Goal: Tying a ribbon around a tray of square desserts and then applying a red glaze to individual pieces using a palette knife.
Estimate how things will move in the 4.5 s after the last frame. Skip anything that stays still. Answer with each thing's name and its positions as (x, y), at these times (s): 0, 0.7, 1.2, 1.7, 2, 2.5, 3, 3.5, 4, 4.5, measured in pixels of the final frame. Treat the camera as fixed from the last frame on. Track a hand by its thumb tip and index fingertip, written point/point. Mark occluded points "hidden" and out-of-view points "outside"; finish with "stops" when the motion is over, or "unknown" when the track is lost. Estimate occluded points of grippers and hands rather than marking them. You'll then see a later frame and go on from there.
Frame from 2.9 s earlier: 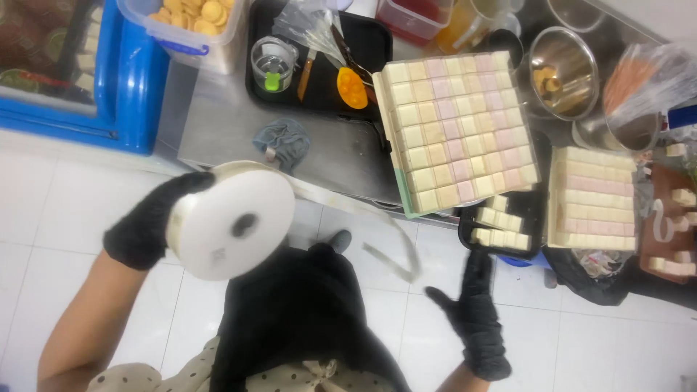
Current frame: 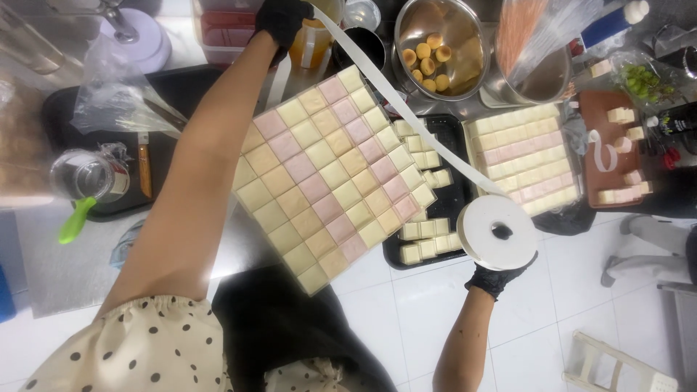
white ribbon spool: (497, 232) (460, 300) (421, 319) (351, 349) (275, 365) (156, 298) (103, 268) stops
length of white ribbon: (403, 109) (279, 71) (417, 213) (230, 226) (252, 235) (253, 193) (214, 172) (232, 214) (217, 221) (191, 205)
black-handled scissors: (166, 296) (166, 296) (166, 296) (166, 296) (166, 296) (166, 296) (166, 296) (166, 296) (203, 300) (107, 364)
left hand: (312, 11)/(310, 13) (219, 85)/(227, 85) (158, 189)/(163, 188) (255, 275)/(272, 274) (276, 288)/(290, 290) (265, 272)/(242, 263) (236, 221)/(222, 229) (224, 236)/(216, 216) (203, 260)/(200, 254) (172, 231)/(177, 245)
right hand: (531, 247)/(526, 229) (506, 303)/(489, 284) (468, 306)/(447, 291) (390, 300)/(381, 299) (340, 279)/(319, 282) (272, 236)/(257, 235) (248, 207)/(244, 202) (281, 236)/(281, 232) (270, 265)/(282, 251) (232, 310)/(229, 283)

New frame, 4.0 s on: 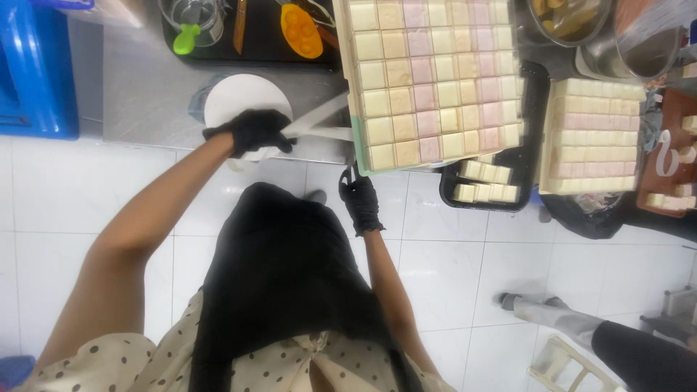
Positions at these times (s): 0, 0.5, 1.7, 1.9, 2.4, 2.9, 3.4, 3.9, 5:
length of white ribbon: (321, 115) (316, 84) (327, 90) (326, 90) (332, 96) (321, 87) (302, 97) (264, 86) (527, 199)
black-handled scissors: (352, 170) (301, 183) (262, 102) (257, 101) (265, 110) (248, 104) (307, 153) (293, 186) (293, 186)
left hand: (298, 150)/(292, 145) (289, 106)/(286, 124) (312, 114)/(321, 132) (307, 116)/(318, 132) (304, 118)/(306, 128) (286, 108)/(297, 120) (271, 119)/(288, 127) (227, 106)/(212, 94) (550, 53)/(572, 35)
right hand: (343, 183)/(357, 173) (310, 210)/(312, 183) (277, 134)/(279, 112) (277, 142)/(283, 111) (283, 150)/(283, 128) (287, 160)/(289, 130) (300, 163)/(303, 148) (388, 189)/(390, 177) (619, 130)/(614, 124)

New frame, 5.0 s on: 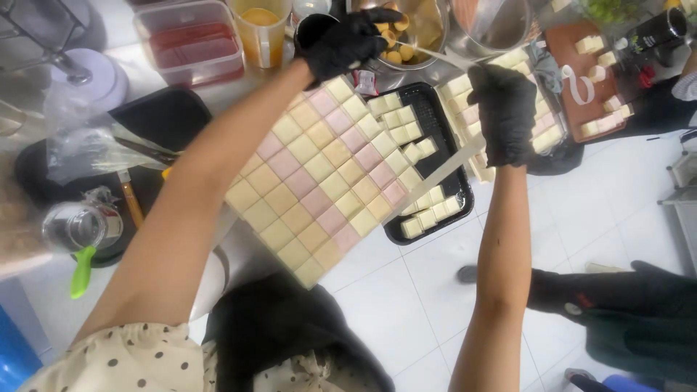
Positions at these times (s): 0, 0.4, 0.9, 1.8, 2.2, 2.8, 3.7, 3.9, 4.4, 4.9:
length of white ribbon: (441, 169) (372, 69) (357, 83) (238, 114) (175, 195) (280, 279) (310, 289) (326, 329) (341, 322) (334, 315)
left hand: (385, 49)/(396, 27) (307, 32)/(309, 28) (298, 48)/(292, 43) (213, 138)/(209, 127) (183, 201)/(172, 197) (262, 282)/(273, 278) (324, 299)/(338, 306) (331, 301)/(341, 312) (339, 302)/(347, 310) (329, 296)/(333, 311)
right hand: (468, 80)/(463, 77) (435, 116)/(434, 118) (415, 130)/(411, 139) (406, 207)/(407, 201) (366, 242)/(369, 227) (325, 307)/(325, 300) (327, 357)/(323, 343) (361, 333)/(354, 323) (347, 331)/(343, 322) (363, 324)/(361, 327)

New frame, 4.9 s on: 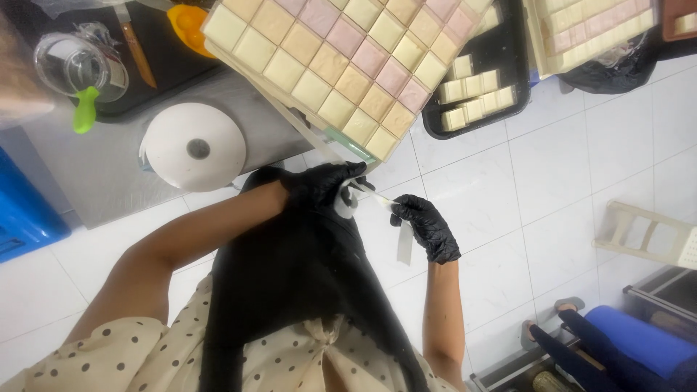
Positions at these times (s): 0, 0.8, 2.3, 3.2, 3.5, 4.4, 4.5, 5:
length of white ribbon: (365, 192) (340, 175) (314, 171) (349, 166) (342, 169) (362, 175) stops
left hand: (362, 166)/(365, 185) (358, 173)/(368, 182) (334, 181)/(345, 189) (333, 175)/(337, 178) (311, 170)/(315, 158) (319, 174)/(325, 174) (323, 177)/(329, 177) (322, 181)/(330, 169)
right hand: (394, 207)/(391, 210) (362, 212)/(369, 186) (359, 197)/(354, 177) (378, 172)/(381, 160) (359, 177)/(359, 167) (380, 186)/(368, 178) (380, 189)/(367, 187) (369, 193)/(364, 188)

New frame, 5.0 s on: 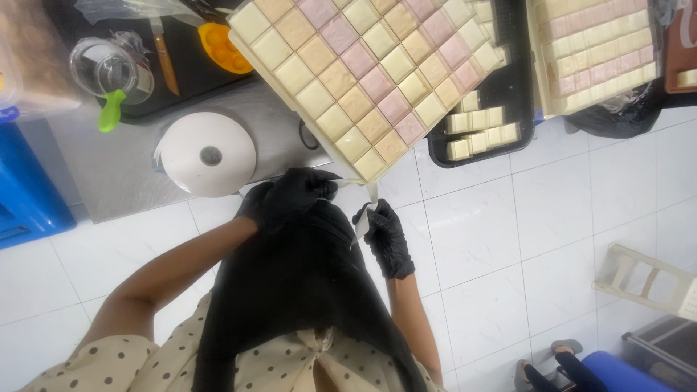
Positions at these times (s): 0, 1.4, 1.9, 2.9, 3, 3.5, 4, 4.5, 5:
length of white ribbon: (368, 189) (363, 193) (346, 178) (338, 181) (340, 180) (344, 180) (349, 178) (349, 180) (345, 187)
left hand: (328, 194)/(336, 184) (329, 197)/(335, 192) (328, 180)/(339, 182) (330, 183)/(341, 168) (332, 183)/(341, 171) (339, 181)/(333, 174) (343, 180)/(337, 174) (344, 180)/(334, 175) (341, 192)/(339, 188)
right hand: (371, 211)/(366, 206) (393, 188)/(383, 174) (364, 192)/(349, 187) (340, 186)/(343, 178) (343, 185)/(353, 175) (350, 192)/(352, 185) (354, 183)/(358, 167) (357, 185)/(358, 174) (358, 197)/(346, 196)

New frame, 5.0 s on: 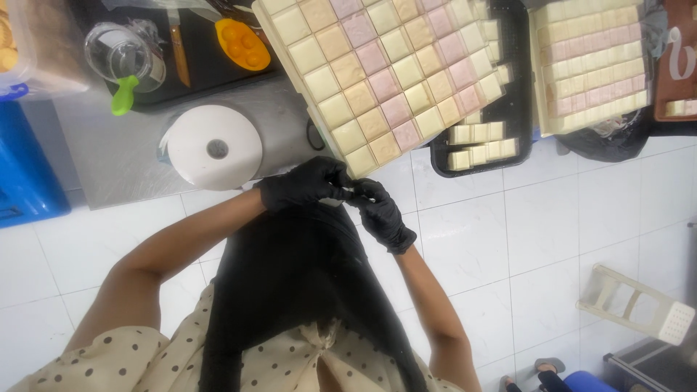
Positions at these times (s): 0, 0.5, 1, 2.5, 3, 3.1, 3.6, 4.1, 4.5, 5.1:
length of white ribbon: (348, 191) (353, 194) (351, 216) (360, 180) (338, 177) (336, 175) (335, 177) (340, 181) (344, 186) (352, 186)
left hand: (346, 195)/(344, 191) (343, 196)/(352, 186) (346, 202)/(355, 191) (330, 192)/(344, 169) (313, 201)/(324, 183) (305, 203)/(316, 188) (312, 180)/(322, 163) (320, 174)/(321, 175) (331, 188)/(330, 180) (326, 191)/(333, 166)
right hand: (360, 201)/(349, 200) (356, 195)/(356, 196) (365, 197)/(366, 185) (361, 184)/(355, 182) (347, 176)/(341, 178) (335, 178)/(331, 178) (327, 182)/(326, 178) (342, 194)/(349, 182) (365, 190)/(365, 184) (375, 192)/(379, 181)

